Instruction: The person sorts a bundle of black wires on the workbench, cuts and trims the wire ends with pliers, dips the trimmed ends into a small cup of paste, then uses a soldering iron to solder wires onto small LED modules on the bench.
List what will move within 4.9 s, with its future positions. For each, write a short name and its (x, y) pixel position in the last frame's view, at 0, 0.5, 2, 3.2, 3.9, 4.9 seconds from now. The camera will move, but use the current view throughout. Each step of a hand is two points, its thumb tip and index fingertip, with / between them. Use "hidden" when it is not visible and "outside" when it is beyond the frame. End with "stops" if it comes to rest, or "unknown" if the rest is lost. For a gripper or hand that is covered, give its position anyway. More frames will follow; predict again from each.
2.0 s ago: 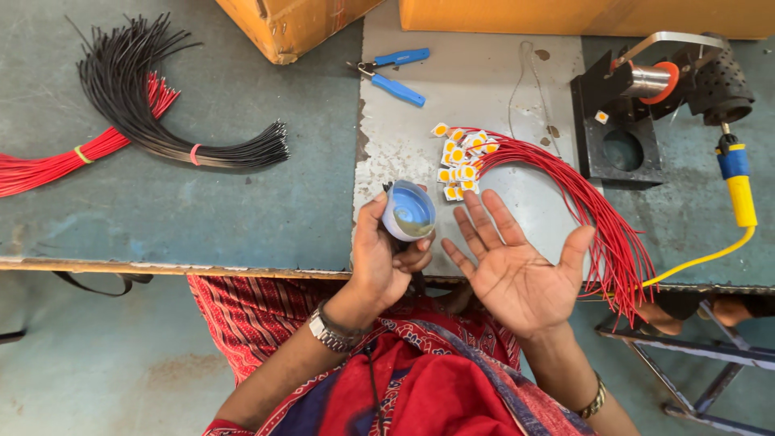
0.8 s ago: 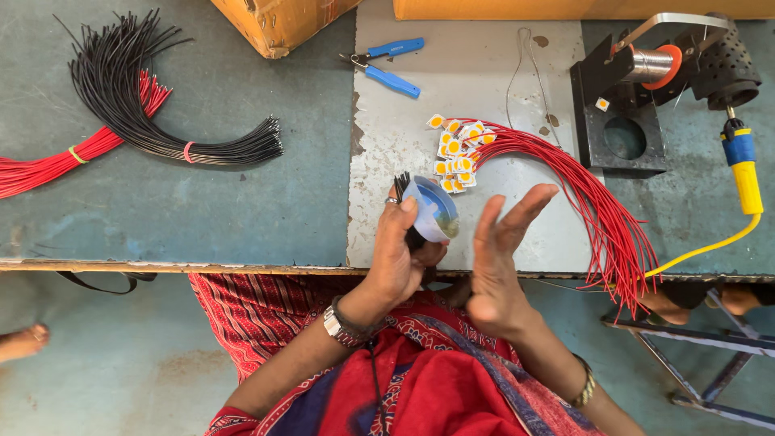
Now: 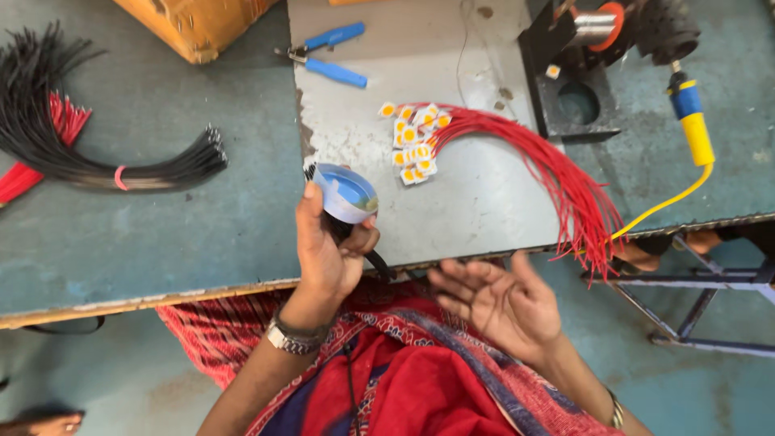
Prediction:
small blue cup of paste: (345, 194) (307, 189) (388, 243) (462, 203) (447, 173) (457, 155)
small loose bunch of black wires: (343, 230) (311, 232) (373, 202) (280, 256) (298, 270) (292, 269)
left hand: (304, 187)/(349, 182) (262, 182)/(318, 177) (359, 208)/(396, 218) (380, 225)/(383, 209) (406, 282)/(389, 293) (406, 274)/(390, 283)
right hand: (526, 253)/(468, 256) (525, 290)/(509, 265) (396, 280)/(417, 185) (448, 239)/(500, 169) (448, 201)/(475, 138) (457, 184)/(494, 123)

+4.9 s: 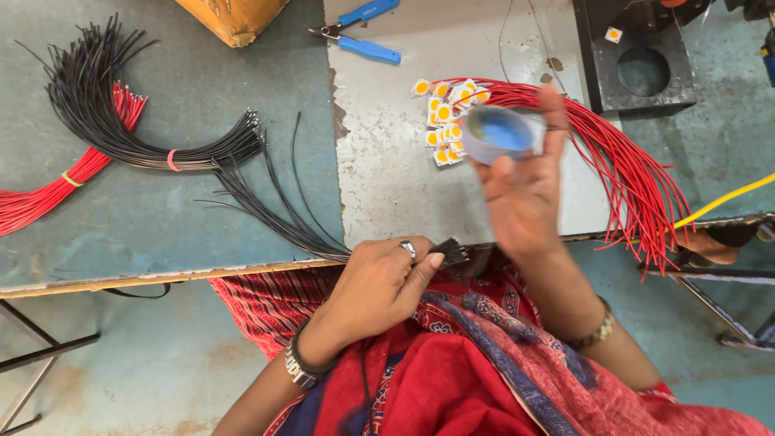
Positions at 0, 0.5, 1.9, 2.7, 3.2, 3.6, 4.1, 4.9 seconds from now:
small blue cup of paste: (498, 134) (502, 221) (469, 244) (471, 243) (501, 224) (480, 240) (469, 242) (482, 232)
left hand: (439, 259)/(423, 267) (431, 254)/(410, 269) (434, 244)/(419, 261) (446, 239)/(430, 257) (441, 238)/(427, 253) (445, 238)/(425, 254) (452, 241)/(430, 254) (427, 243)/(400, 262)
right hand: (495, 166)/(541, 98) (492, 257)/(556, 168) (463, 271)/(524, 218) (471, 267)/(530, 221) (487, 252)/(575, 198) (482, 264)/(547, 215) (471, 269)/(531, 222) (476, 260)/(555, 207)

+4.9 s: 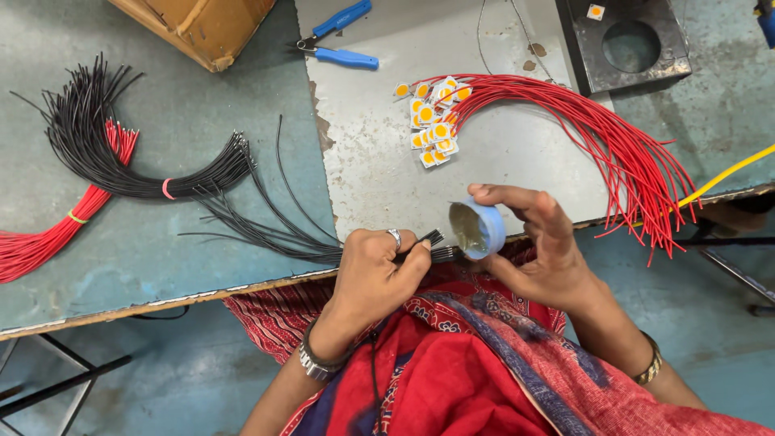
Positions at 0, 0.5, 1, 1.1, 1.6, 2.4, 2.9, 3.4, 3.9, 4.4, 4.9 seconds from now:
small blue cup of paste: (477, 228) (458, 241) (456, 242) (456, 242) (495, 210) (478, 232) (470, 243) (468, 245) (482, 233) (479, 234) (467, 247)
right hand: (477, 255)/(544, 197) (462, 265)/(517, 213) (459, 266)/(514, 215) (459, 265)/(513, 214) (487, 237)/(580, 174) (477, 260)/(555, 206) (471, 267)/(544, 219) (472, 268)/(542, 222) (483, 256)/(563, 208) (480, 259)/(560, 208) (473, 270)/(542, 224)

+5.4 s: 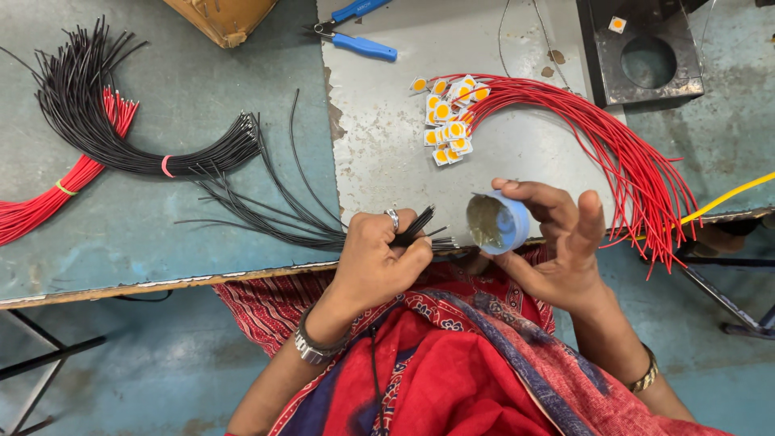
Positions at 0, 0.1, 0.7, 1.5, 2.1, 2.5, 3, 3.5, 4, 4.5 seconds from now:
small blue cup of paste: (498, 222) (500, 221) (526, 138) (468, 196) (471, 203) (466, 211) (455, 221) (469, 209) (468, 215) (459, 221)
left hand: (424, 241)/(394, 250) (425, 240)/(396, 250) (423, 218)/(406, 223) (428, 236)/(433, 220) (419, 228)/(403, 233) stops
right hand: (488, 249)/(588, 196) (488, 247)/(592, 191) (501, 183)/(617, 80) (469, 231)/(527, 119) (473, 239)/(528, 135) (470, 246)/(525, 152) (466, 252)/(507, 167) (475, 239)/(532, 152) (476, 245)/(532, 157) (466, 251)/(521, 163)

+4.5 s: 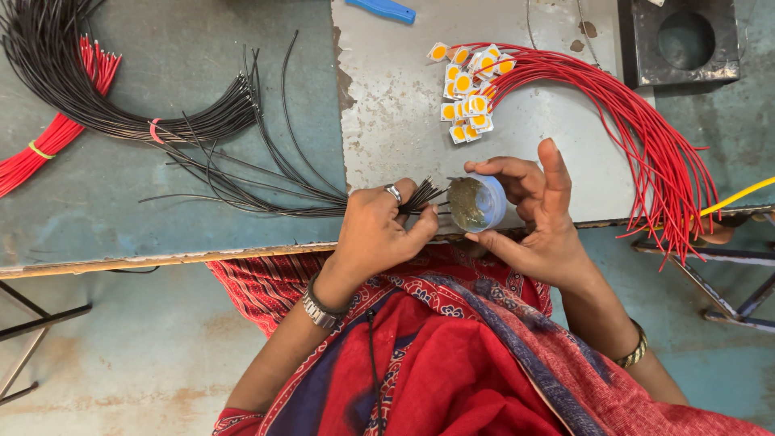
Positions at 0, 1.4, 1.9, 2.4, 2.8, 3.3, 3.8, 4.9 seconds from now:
small blue cup of paste: (477, 202) (490, 194) (549, 10) outside stops
small loose bunch of black wires: (320, 203) (318, 203) (320, 201) (291, 140) (291, 132) (296, 149) (302, 156) (302, 148)
bunch of red wires with LED modules: (596, 82) (596, 82) (596, 82) (603, 84) (598, 98) (584, 97) (583, 101) (567, 105)
left hand: (432, 209)/(409, 211) (436, 207)/(405, 214) (439, 202)/(421, 202) (398, 81)/(374, 97) (398, 95)/(395, 90) (405, 173)/(405, 159) (410, 189)/(403, 166) (416, 166)/(429, 141)
right hand: (475, 235)/(547, 142) (483, 230)/(580, 126) (527, 45)/outside (459, 69)/(455, 39) (454, 145)/(451, 130) (459, 164)/(451, 130) (466, 158)/(446, 97) (537, 146)/(566, 81)

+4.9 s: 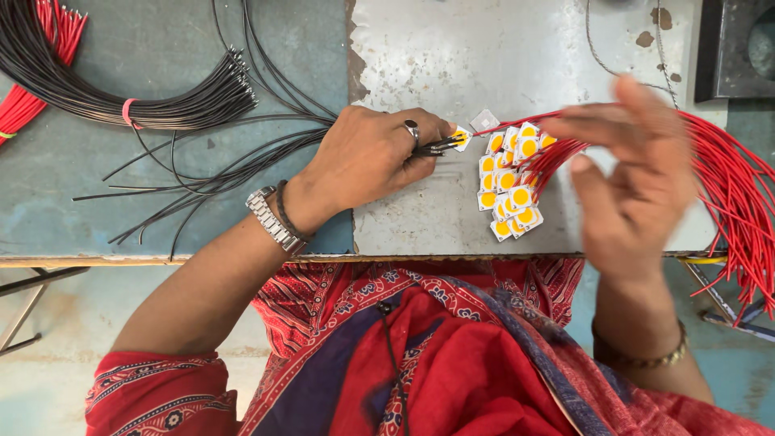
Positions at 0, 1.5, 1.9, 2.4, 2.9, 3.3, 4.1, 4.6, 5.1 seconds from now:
yellow and blue soldering iron: hidden outside (664, 166) (646, 160) (637, 165) (656, 170) (702, 162) (650, 110) (542, 72)
LED module with red wire: (460, 138) (459, 135) (469, 133) (471, 129) (471, 129) (472, 129) (471, 129) (469, 93) (448, 62)
left hand: (430, 162)/(447, 134) (427, 154)/(443, 136) (441, 148)/(450, 129) (441, 146)/(457, 125) (441, 146)/(454, 127) (442, 145)/(454, 126) (441, 143)/(453, 126) (438, 120)/(434, 103) (426, 68)/(410, 68)
right hand: (572, 157)/(623, 88) outside (632, 144)/(649, 143) (602, 145)/(622, 147) (588, 146)/(610, 145) (608, 150)/(629, 150) (667, 141)/(681, 138) (592, 116)/(619, 88) (490, 128)/(512, 71)

